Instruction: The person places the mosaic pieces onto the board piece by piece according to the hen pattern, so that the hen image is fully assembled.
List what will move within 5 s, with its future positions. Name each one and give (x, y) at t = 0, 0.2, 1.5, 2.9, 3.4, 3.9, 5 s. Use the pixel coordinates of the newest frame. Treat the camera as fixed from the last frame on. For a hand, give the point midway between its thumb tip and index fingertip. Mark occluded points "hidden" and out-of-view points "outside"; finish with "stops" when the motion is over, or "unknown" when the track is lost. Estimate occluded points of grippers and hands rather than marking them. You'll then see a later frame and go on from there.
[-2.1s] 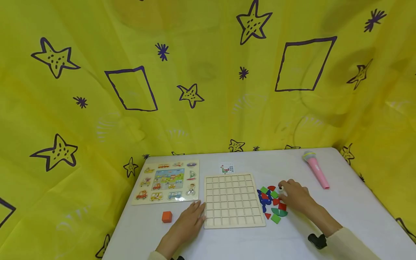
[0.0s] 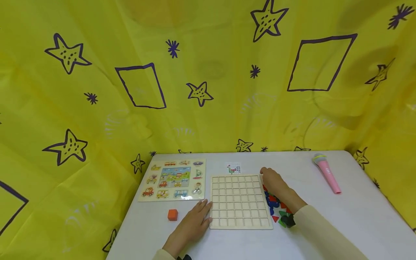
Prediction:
red quarter-circle mosaic piece: hidden hidden (269, 182) (262, 177) (234, 182) (224, 185) (222, 185)
right hand: (267, 177) (266, 179) (272, 184) (265, 180) (237, 184) (226, 187) (224, 187)

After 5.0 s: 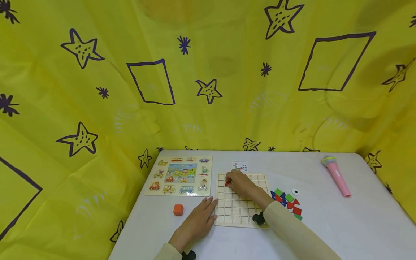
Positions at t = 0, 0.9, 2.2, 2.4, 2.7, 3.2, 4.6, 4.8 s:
right hand: (230, 186) (230, 186) (300, 196) (302, 204) (300, 204) (299, 202) (306, 202) (306, 203)

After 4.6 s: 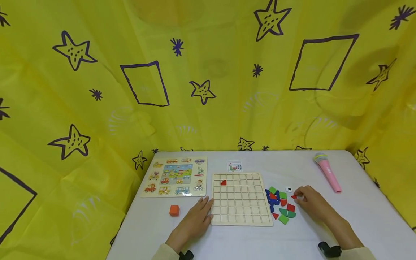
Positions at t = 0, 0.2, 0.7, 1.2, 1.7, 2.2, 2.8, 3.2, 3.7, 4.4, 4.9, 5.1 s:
red triangle mosaic piece: (294, 197) (296, 197) (296, 197) (289, 186) (248, 183) (221, 187) (218, 189) stops
right hand: (299, 199) (299, 199) (299, 199) (291, 190) (251, 186) (225, 189) (220, 192) (220, 192) (219, 190) (221, 191) (233, 187) (249, 185)

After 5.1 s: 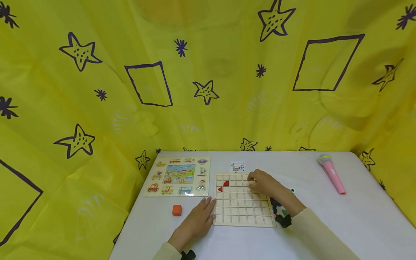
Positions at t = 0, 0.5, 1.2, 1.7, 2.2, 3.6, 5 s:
white eye mosaic piece: (293, 190) (293, 190) (294, 191) (290, 187) (288, 189) (281, 181) (227, 189)
right hand: (252, 186) (294, 189) (297, 192) (294, 189) (291, 191) (283, 184) (231, 191)

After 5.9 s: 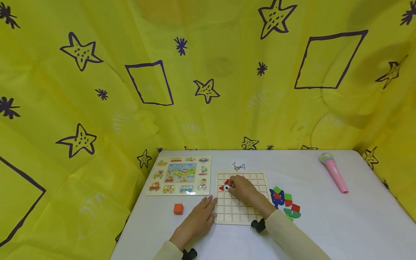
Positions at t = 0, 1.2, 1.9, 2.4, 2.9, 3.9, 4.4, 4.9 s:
green square mosaic piece: (277, 190) hidden (277, 186) (277, 186) (272, 182) (234, 192) (229, 195) (227, 194)
right hand: (231, 190) (251, 184) (280, 187) (280, 187) (275, 183) (235, 193) (230, 198) (230, 198)

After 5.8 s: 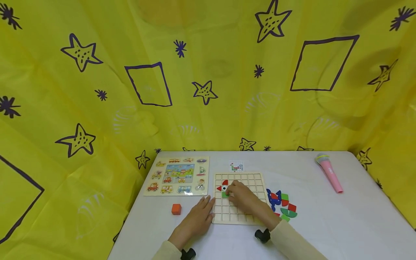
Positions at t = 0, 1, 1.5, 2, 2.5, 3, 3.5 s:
green square mosaic piece: (285, 197) (284, 195) (286, 192) (286, 191) (280, 186) (258, 186) (236, 194)
right hand: (230, 197) (282, 192) (288, 194) (288, 192) (282, 188) (261, 186) (238, 197)

